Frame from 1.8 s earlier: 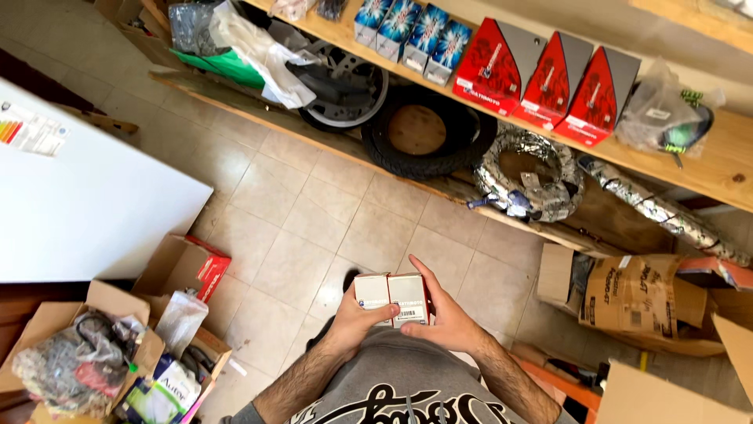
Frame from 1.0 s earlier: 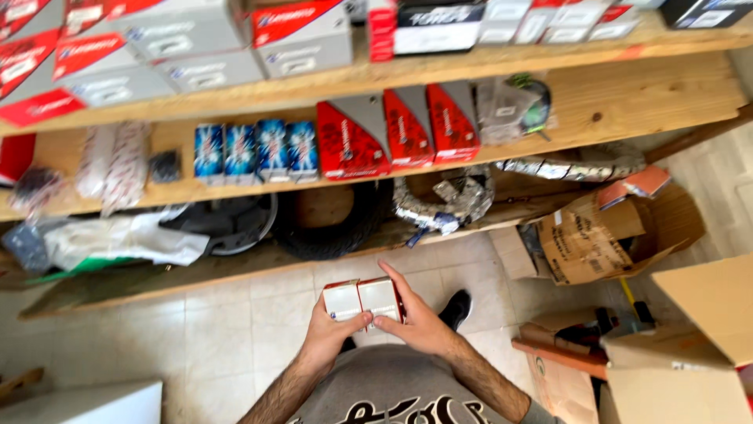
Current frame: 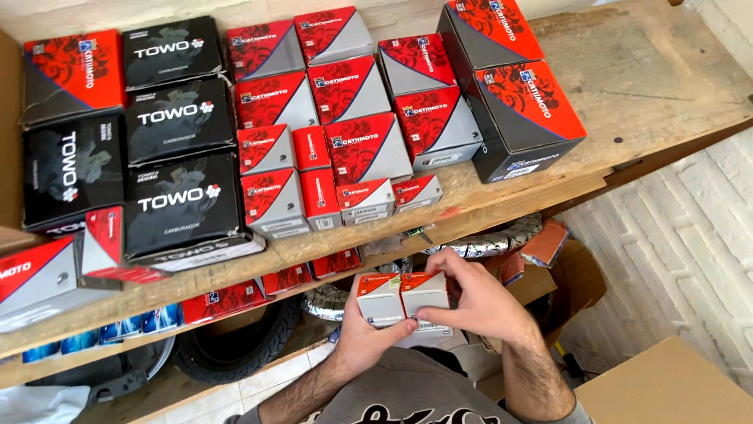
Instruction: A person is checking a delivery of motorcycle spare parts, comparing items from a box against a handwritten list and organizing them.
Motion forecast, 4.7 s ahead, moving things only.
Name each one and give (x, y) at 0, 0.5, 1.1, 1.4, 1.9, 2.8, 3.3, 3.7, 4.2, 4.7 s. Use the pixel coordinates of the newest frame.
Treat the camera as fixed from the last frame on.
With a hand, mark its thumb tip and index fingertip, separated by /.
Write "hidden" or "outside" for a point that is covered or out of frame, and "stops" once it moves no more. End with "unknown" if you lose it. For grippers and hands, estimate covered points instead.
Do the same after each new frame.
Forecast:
pair of small red and white Catimoto boxes: (404, 300) (408, 253) (403, 174) (400, 175) (380, 151) (371, 120) (371, 120) hidden hidden hidden
left hand: (415, 323)/(388, 283) (414, 270)/(381, 231) (402, 225)/(341, 140) (401, 224)/(350, 152) (363, 187)/(346, 141) (412, 289)/(396, 293) (318, 362)/(307, 357) (365, 367)/(350, 361) outside outside
right hand: (419, 314)/(430, 278) (432, 301)/(438, 201) (428, 213)/(432, 137) (423, 211)/(429, 141) (407, 176)/(408, 129) (420, 211)/(422, 205) (425, 386)/(419, 401) outside outside outside

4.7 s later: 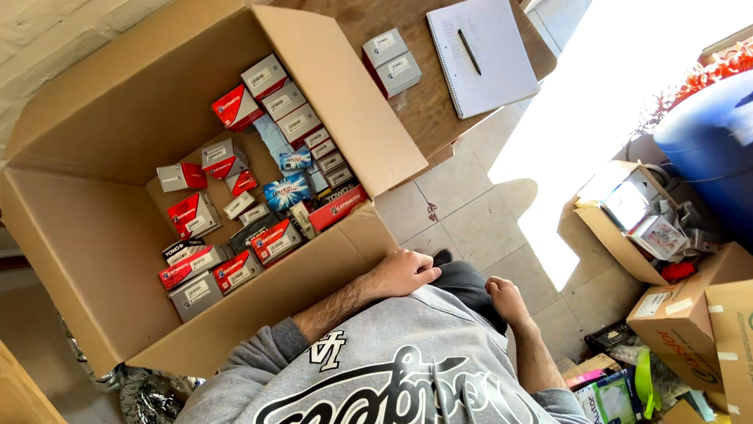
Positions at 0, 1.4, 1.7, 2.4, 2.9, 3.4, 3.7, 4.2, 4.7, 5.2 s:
black pen: (469, 52) (469, 52) (469, 52) (462, 41) (479, 34) (491, 33) (490, 34) (489, 22) (488, 31) (485, 45)
left hand: (441, 271)/(421, 279) (483, 116)/(477, 122) (423, 82)/(413, 79) (425, 83)/(408, 71) (485, 127)/(471, 87) (500, 126)/(496, 131) (509, 135)/(492, 126) (527, 107)/(512, 85) (481, 117)/(485, 95) (479, 132)/(485, 99)
right hand: (490, 284)/(484, 292) (499, 131)/(502, 142) (457, 104)/(456, 108) (453, 73)/(454, 64) (479, 60)/(478, 65) (477, 72)/(482, 61) (475, 73)/(480, 62) (475, 53)/(479, 48) (474, 67)/(478, 59) (465, 74)/(471, 67)

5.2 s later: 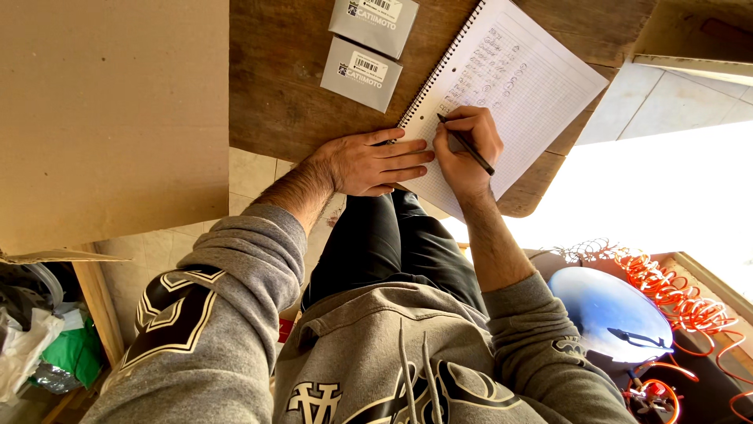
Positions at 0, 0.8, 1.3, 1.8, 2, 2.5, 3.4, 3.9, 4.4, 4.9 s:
black pen: (466, 144) (461, 144) (464, 144) (466, 147) (464, 149) (466, 150) (468, 151) (484, 167) stops
right hand: (441, 122)/(450, 126) (442, 122)/(449, 129) (445, 121)/(452, 129) (447, 124)/(453, 133) (444, 125)/(451, 135) (447, 126)/(454, 135) (453, 129)/(459, 139) (468, 140)/(478, 153) stops

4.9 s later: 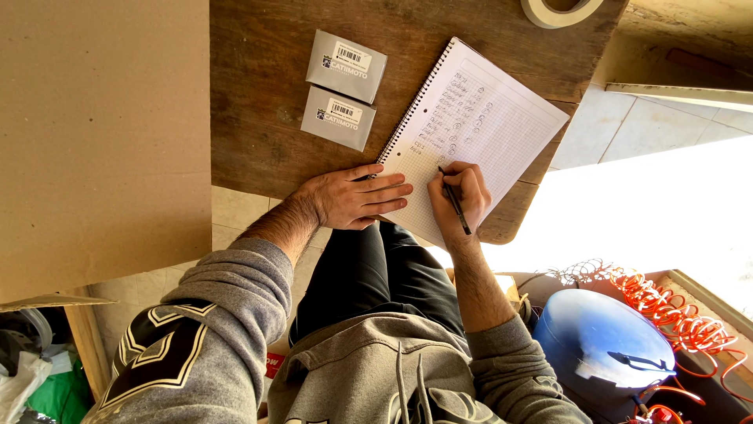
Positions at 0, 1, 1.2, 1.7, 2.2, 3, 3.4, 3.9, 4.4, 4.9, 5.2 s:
black pen: (454, 200) (462, 160) stops
small grey Catimoto box: (338, 118) (338, 118) (338, 118) (341, 128) (349, 202) (402, 252) (458, 236) (451, 226) (417, 219) (409, 193) (416, 228)
black part with coiled cable: hidden hidden hidden hidden hidden hidden (461, 222) (456, 232) (398, 188) (380, 149) (391, 178)
left hand: (375, 217)/(409, 202) (391, 222)/(414, 201) (383, 191)/(386, 182) (344, 120)/(332, 103) (358, 202)/(352, 141) (407, 253)/(403, 204) (412, 225)/(430, 198) (447, 270)/(415, 263) (409, 202)/(397, 188) (362, 145)/(340, 118) (382, 186)/(383, 134)
right hand: (443, 174)/(449, 185) (446, 171)/(460, 180) (447, 168)/(455, 177) (351, 159)/(374, 122) (357, 186)/(365, 158) (405, 236)/(401, 204) (479, 220)/(470, 174) (499, 171)/(480, 184) (412, 194)/(438, 190) (414, 163)/(438, 143) (435, 213)/(452, 165)

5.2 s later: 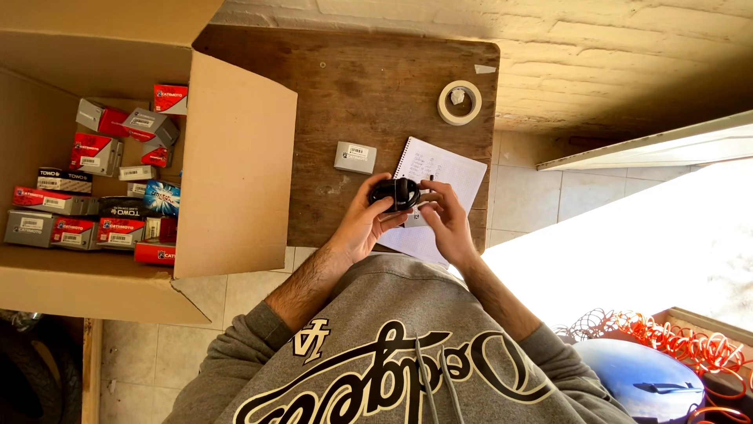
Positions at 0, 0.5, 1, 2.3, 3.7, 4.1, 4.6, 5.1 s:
black part with coiled cable: (395, 194) (413, 215) (423, 216) (451, 203) (410, 216) (415, 212) (409, 203) hidden
left hand: (392, 199)/(387, 175) (420, 212)/(421, 191) (416, 211)/(420, 194) (399, 226)/(401, 225) (407, 235)/(388, 202) (413, 230)/(389, 197) (388, 195)/(406, 184) (396, 199)/(405, 188)
right hand: (422, 207)/(425, 180) (413, 226)/(424, 187) (422, 224)/(430, 189) (433, 226)/(441, 190) (408, 239)/(400, 208) (429, 204)/(430, 198) (423, 219)/(435, 208) (435, 197)/(433, 195)

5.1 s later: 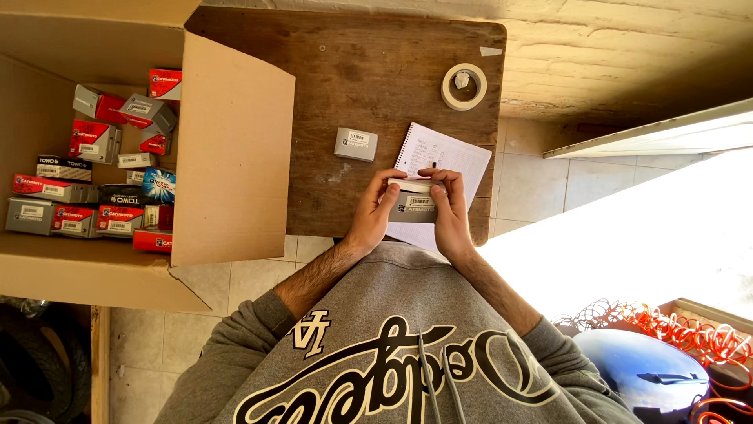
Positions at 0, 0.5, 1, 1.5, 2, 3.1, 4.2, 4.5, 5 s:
small grey Catimoto box: (413, 201) (406, 206) (409, 206) (435, 201) (459, 164) stops
small grey Catimoto box: (355, 145) (355, 145) (355, 145) (355, 145) (355, 145) (401, 200) (407, 202) (401, 195) (397, 198)
left hand: (398, 186)/(407, 175) (399, 198)/(404, 183) (391, 183)/(405, 183) (393, 208)/(389, 195) (390, 192)/(386, 184) (396, 211)/(390, 182) (380, 188)/(392, 188) (395, 202)/(383, 173) (367, 202)/(379, 177)
right hand: (438, 185)/(436, 182) (408, 216)/(410, 190) (419, 198)/(414, 183) (444, 203)/(459, 195) (482, 177)/(505, 167) (399, 212)/(407, 186) (410, 209)/(418, 179) (405, 195)/(415, 173) (430, 190)/(444, 166)

